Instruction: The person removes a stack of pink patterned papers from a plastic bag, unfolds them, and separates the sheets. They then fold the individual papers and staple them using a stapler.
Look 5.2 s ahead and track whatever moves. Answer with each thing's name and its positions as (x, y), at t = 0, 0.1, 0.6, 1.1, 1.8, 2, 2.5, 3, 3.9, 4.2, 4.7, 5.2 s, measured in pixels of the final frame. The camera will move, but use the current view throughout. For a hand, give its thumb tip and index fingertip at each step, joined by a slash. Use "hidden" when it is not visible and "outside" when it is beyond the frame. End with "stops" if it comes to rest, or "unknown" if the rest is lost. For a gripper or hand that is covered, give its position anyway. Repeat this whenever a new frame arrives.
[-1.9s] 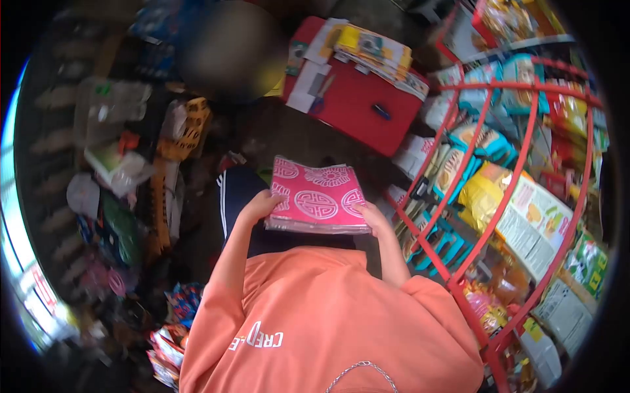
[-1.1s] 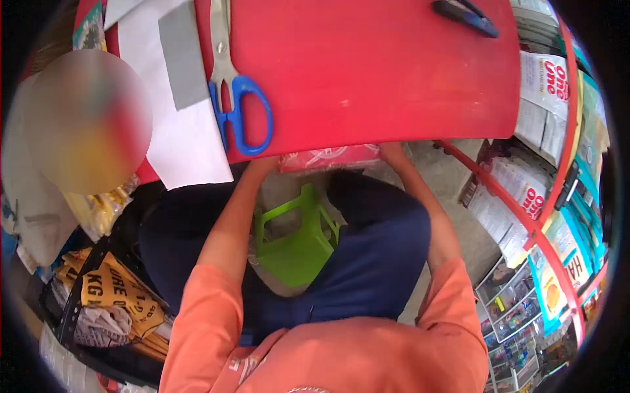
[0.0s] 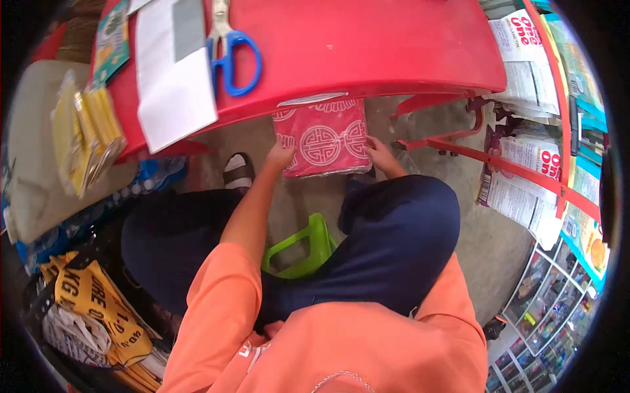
stack of pink patterned papers: (321, 136) (320, 138) (319, 140) (317, 129) (315, 125) (311, 118) (318, 135) (364, 298) (347, 378) (386, 267) (280, 221) (279, 216)
clear plastic bag: (321, 136) (320, 138) (319, 140) (317, 129) (315, 125) (311, 118) (318, 135) (364, 299) (355, 386) (410, 248) (273, 200) (270, 196)
wrapped packs of pink patterned paper: (322, 142) (323, 139) (322, 141) (320, 126) (315, 129) (247, 228) stops
left hand: (296, 147)/(284, 140) (298, 150)/(283, 143) (293, 153)/(277, 157) (275, 122)/(276, 125) (278, 127)/(271, 131) (275, 121)/(272, 124) (266, 139)/(272, 149) (279, 290)/(287, 276) outside unknown
right hand: (362, 146)/(364, 137) (362, 147)/(363, 138) (358, 154)/(365, 151) (354, 129)/(363, 116) (348, 124)/(351, 120) (346, 111)/(344, 107) (379, 116)/(371, 107) (479, 298)/(476, 278) (541, 305)/(555, 246) (595, 184)/(587, 122) (521, 165)/(514, 115) (544, 174)/(541, 107)

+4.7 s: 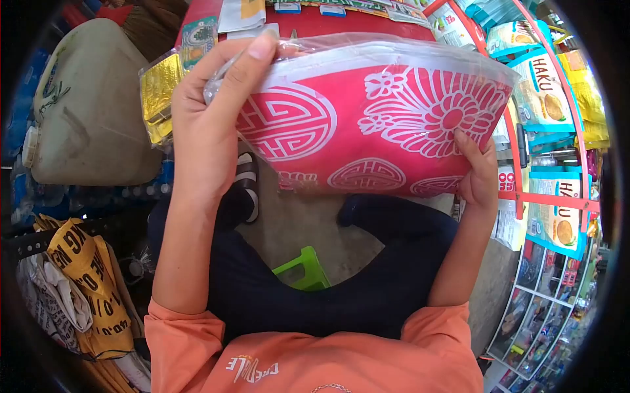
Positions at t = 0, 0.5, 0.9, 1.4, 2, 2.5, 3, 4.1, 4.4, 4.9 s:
stack of pink patterned papers: (364, 126) (359, 129) (383, 123) (376, 125) (360, 122) (352, 123) (349, 131) (361, 131) (372, 133) (385, 165)
clear plastic bag: (364, 116) (359, 120) (382, 112) (376, 115) (359, 112) (354, 111) (351, 115) (365, 117) (383, 117) (391, 155)
left hand: (255, 46)/(277, 42) (180, 41)/(246, 30) (262, 71)/(283, 49) (257, 62)/(279, 45) (236, 60)/(262, 48) (237, 60)/(264, 66) (201, 78)/(250, 58) (298, 91)/(307, 64) (355, 135)/(357, 108) (370, 164)/(370, 149)
right hand: (457, 133)/(453, 115) (475, 138)/(472, 112) (491, 130)/(479, 108) (481, 129)/(470, 104) (462, 120)/(452, 103) (449, 118)/(438, 104) (441, 120)/(432, 105) (445, 112)/(451, 91) (435, 124)/(502, 107) (420, 140)/(432, 135)

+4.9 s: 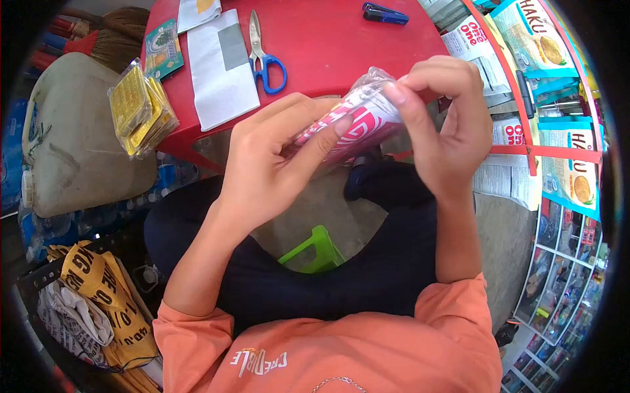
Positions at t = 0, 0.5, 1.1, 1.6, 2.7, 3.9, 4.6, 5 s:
stack of pink patterned papers: (356, 126) (320, 108) (310, 112) (307, 108) (300, 120) (308, 126) (287, 113) (286, 113)
clear plastic bag: (362, 113) (321, 96) (311, 99) (308, 99) (301, 108) (309, 117) (288, 104) (286, 101)
left hand: (340, 128)/(339, 112) (262, 67)/(267, 54) (252, 82)/(261, 58) (223, 63)/(231, 45) (207, 74)/(212, 47) (244, 76)/(246, 53) (145, 76)/(160, 48) (93, 103)/(108, 66)
right hand: (394, 90)/(406, 81) (412, 70)/(432, 44) (401, 70)/(408, 59) (413, 72)/(421, 62) (377, 110)/(408, 97) (413, 72)/(417, 75) (413, 96)/(471, 38) (427, 73)/(480, 58)

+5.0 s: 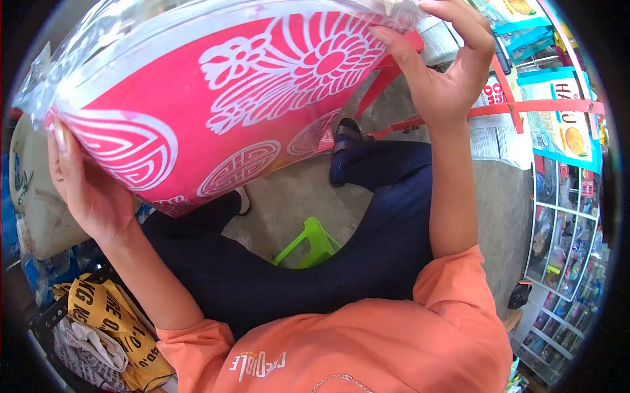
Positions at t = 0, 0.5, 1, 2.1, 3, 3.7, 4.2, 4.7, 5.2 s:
stack of pink patterned papers: (222, 110) (229, 108) (241, 111) (233, 101) (238, 115) (254, 130) (256, 145) (268, 190) (292, 199)
clear plastic bag: (219, 98) (225, 97) (241, 103) (234, 86) (243, 88) (255, 107) (269, 127) (288, 186) (293, 184)
left hand: (58, 143)/(66, 106) (56, 145)/(62, 108) (84, 104)/(92, 81) (89, 96)/(97, 76) (142, 107)/(142, 85) (199, 123)/(194, 98) (186, 119)/(191, 94) (204, 83)/(203, 84) (263, 120)/(256, 163)
right hand: (374, 36)/(427, 5) (410, 19)/(425, 11) (435, 20)/(447, 16) (429, 16)/(420, 8) (372, 37)/(359, 21) (337, 113)/(339, 110) (337, 131)/(332, 143) (290, 134)/(288, 153) (293, 134)/(298, 154)

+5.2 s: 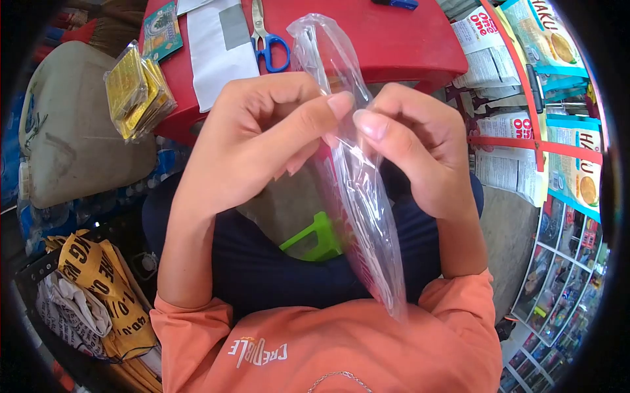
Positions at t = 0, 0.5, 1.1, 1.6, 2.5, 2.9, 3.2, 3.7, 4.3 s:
stack of pink patterned papers: (352, 187) (353, 176) (347, 205) (335, 185) (389, 142) (352, 127) (215, 109) (151, 262) (217, 212)
clear plastic bag: (356, 172) (394, 152) (389, 162) (378, 163) (394, 142) (343, 126) (203, 113) (149, 252) (205, 215)
left hand: (342, 100)/(320, 143) (293, 99)/(269, 139) (290, 126)/(250, 163) (307, 95)/(281, 143) (339, 119)/(327, 101) (120, 195)/(118, 88) (68, 245)/(94, 207) (43, 286)/(56, 259) (125, 234)/(139, 231)
right hand: (369, 123)/(366, 144) (463, 50)/(447, 74) (468, 60)/(473, 99) (435, 98)/(434, 102) (418, 141)/(417, 121) (573, 147)/(580, 108) unknown

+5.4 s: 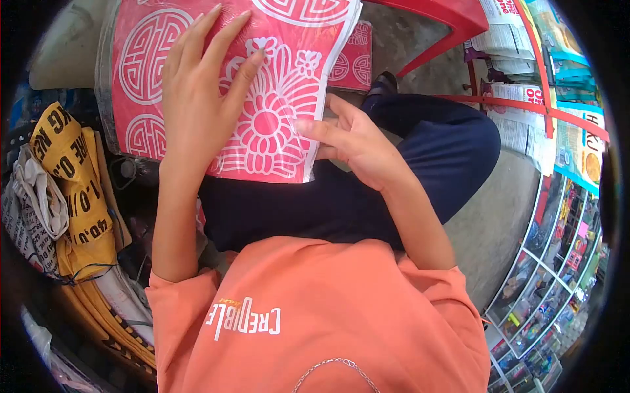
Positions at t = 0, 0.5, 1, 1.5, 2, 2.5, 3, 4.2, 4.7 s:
stack of pink patterned papers: (234, 84) (230, 88) (225, 93) (230, 103) (241, 108) (226, 92) (228, 69) (346, 43) (559, 65)
clear plastic bag: (222, 84) (220, 88) (215, 94) (220, 103) (231, 108) (215, 92) (217, 66) (181, 94) (221, 135)
left hand: (261, 58)/(255, 14) (256, 58)/(243, 19) (252, 59)/(235, 22) (264, 65)/(248, 30) (273, 71)/(260, 35) (259, 70)/(239, 38) (221, 62)/(219, 51) (91, 136)/(109, 130) (188, 181)/(188, 176)
right hand: (302, 124)/(299, 106) (314, 163)/(320, 150) (314, 162)/(316, 158) (335, 169)/(332, 169) (350, 176)/(343, 176) (398, 137)/(390, 147) (327, 37)/(334, 33) (483, 36)/(492, 29) unknown

